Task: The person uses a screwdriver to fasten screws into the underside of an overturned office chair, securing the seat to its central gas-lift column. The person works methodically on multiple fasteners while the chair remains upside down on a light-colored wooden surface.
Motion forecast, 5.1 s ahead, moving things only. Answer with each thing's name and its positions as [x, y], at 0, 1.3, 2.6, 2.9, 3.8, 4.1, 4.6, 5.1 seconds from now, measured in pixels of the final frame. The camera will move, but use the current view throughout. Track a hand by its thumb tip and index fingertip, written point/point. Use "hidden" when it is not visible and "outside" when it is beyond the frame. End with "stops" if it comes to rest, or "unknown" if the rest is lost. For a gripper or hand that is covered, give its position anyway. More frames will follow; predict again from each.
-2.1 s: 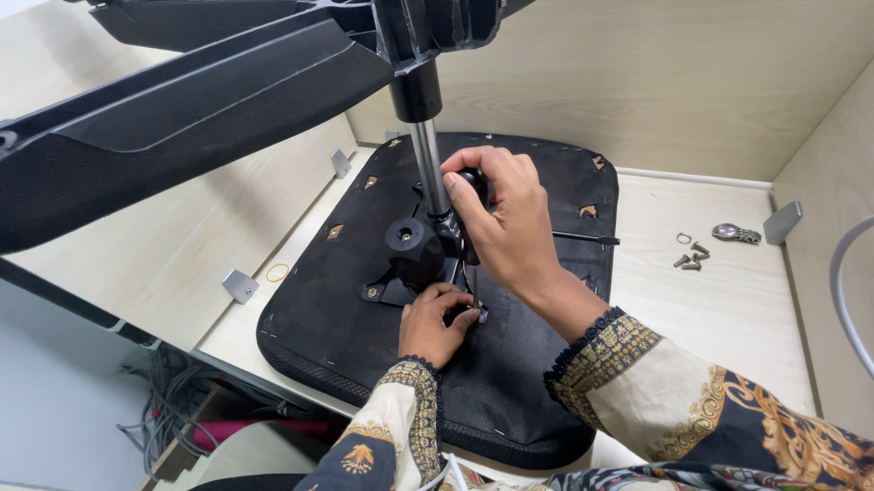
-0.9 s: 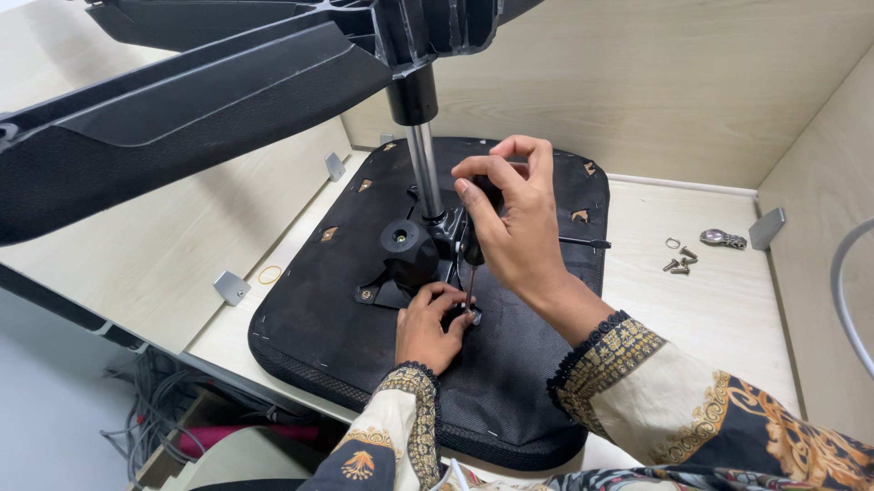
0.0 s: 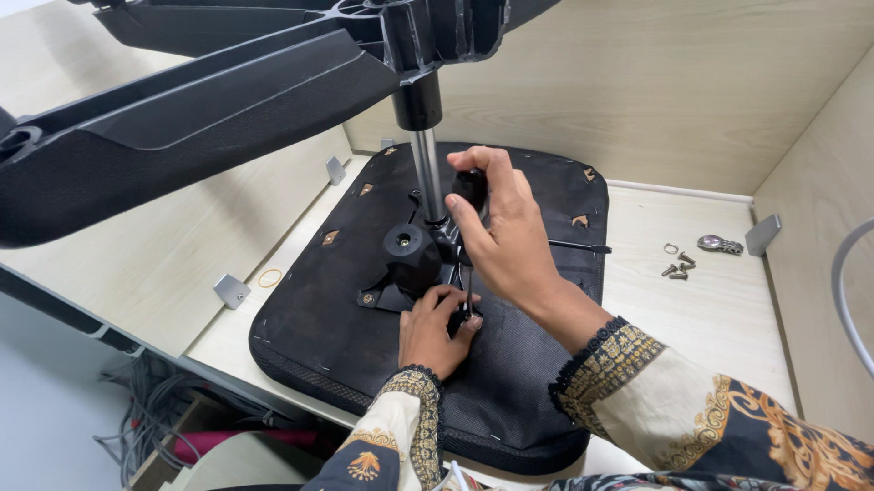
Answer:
black-handled screwdriver: hidden [535, 207] [723, 371] [726, 363] [743, 329] stops
right hand: [453, 199]/[461, 165] [502, 174]/[529, 140] [698, 361]/[726, 332] [647, 295]/[693, 261] [557, 256]/[578, 227] [552, 258]/[575, 230] [553, 261]/[572, 234] [553, 265]/[571, 236]

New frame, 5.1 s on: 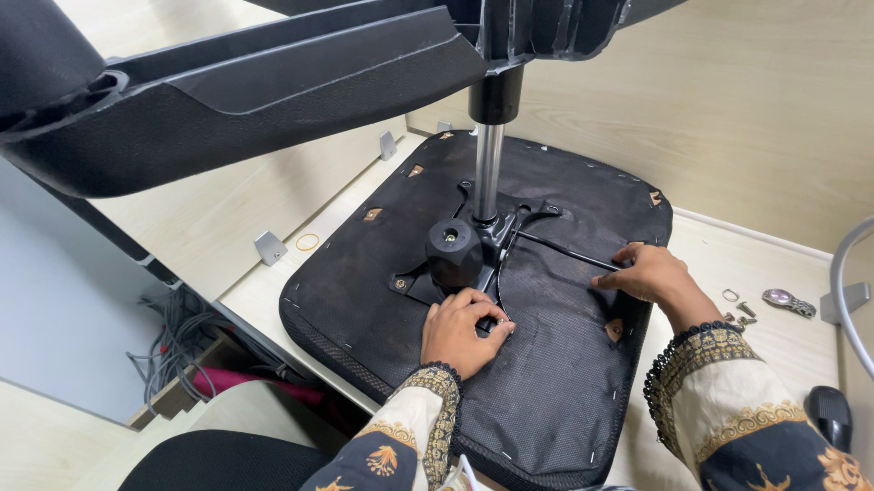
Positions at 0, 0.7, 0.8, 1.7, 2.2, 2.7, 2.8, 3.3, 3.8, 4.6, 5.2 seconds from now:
left hand: [511, 328]/[498, 324] [512, 326]/[503, 322] [516, 326]/[499, 322] [501, 321]/[497, 310] [506, 324]/[494, 313] [514, 329]/[496, 307] [513, 326]/[496, 307] [499, 329]/[482, 305] [497, 330]/[480, 311] [491, 324]/[479, 309] [489, 325]/[478, 308]
right hand: [594, 288]/[619, 260] [600, 280]/[615, 240] [595, 268]/[611, 221] [498, 332]/[518, 320] [497, 312]/[511, 316] [500, 318]/[513, 317] [502, 315]/[513, 316] [510, 332]/[501, 319] [509, 326]/[493, 299] [501, 326]/[502, 313] [500, 331]/[517, 320]

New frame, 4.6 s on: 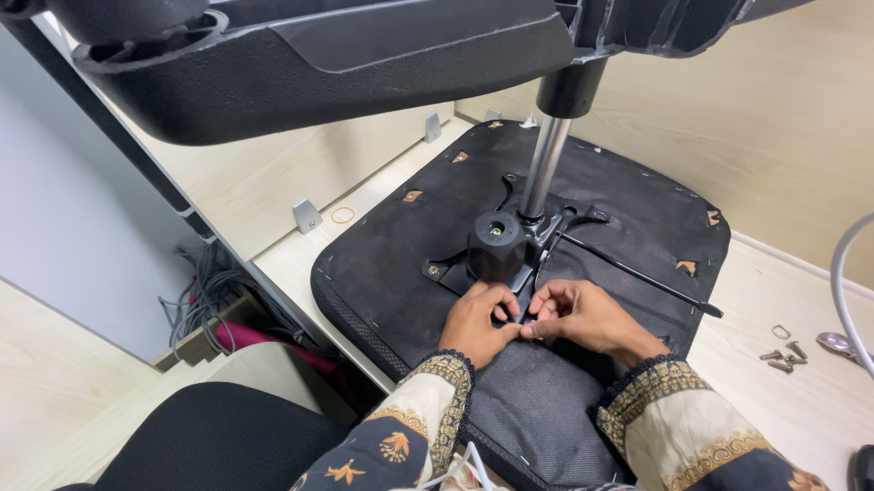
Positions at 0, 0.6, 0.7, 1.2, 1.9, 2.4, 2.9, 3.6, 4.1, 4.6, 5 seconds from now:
red and black screwdriver: hidden hidden hidden hidden hidden hidden hidden outside [676, 431] [595, 387] [605, 370]
left hand: [520, 330]/[510, 313] [519, 331]/[509, 312] [518, 331]/[509, 312] [521, 333]/[511, 313] [528, 339]/[523, 317] [530, 344]/[528, 320] [528, 342]/[534, 329] [528, 342]/[533, 331] [534, 338]/[534, 331] [526, 343]/[532, 309] [524, 333]/[532, 324]
right hand: [530, 334]/[533, 320] [528, 339]/[548, 330] [526, 336]/[547, 333] [528, 335]/[530, 329] [534, 336]/[530, 318] [540, 342]/[543, 321] [577, 355]/[575, 351] [670, 429]/[693, 444] [685, 360]/[691, 358] [554, 335]/[548, 331] [568, 298]/[553, 313]

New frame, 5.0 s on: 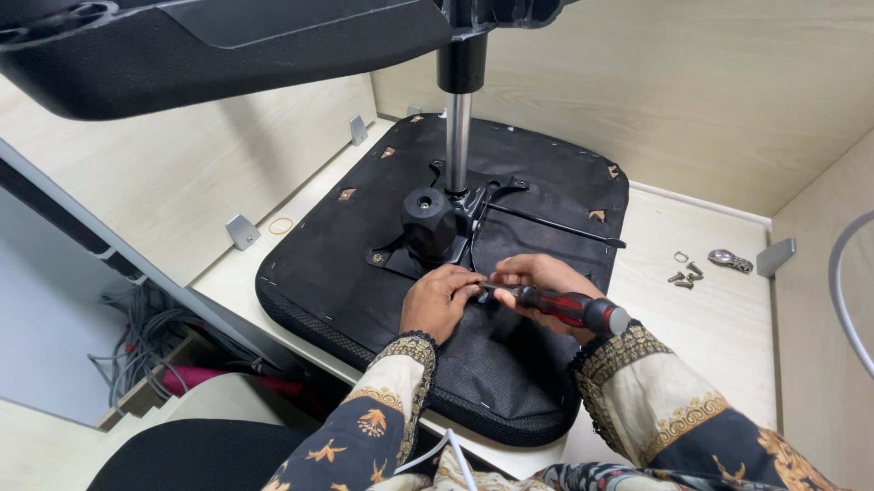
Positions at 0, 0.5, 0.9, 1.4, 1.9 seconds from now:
red and black screwdriver: [549, 304] [527, 227] [517, 223] [516, 215] [507, 213]
right hand: [507, 248]/[498, 266] [603, 159]/[498, 214] [503, 187]/[512, 204] [503, 195]/[535, 156] [490, 182]/[521, 157]

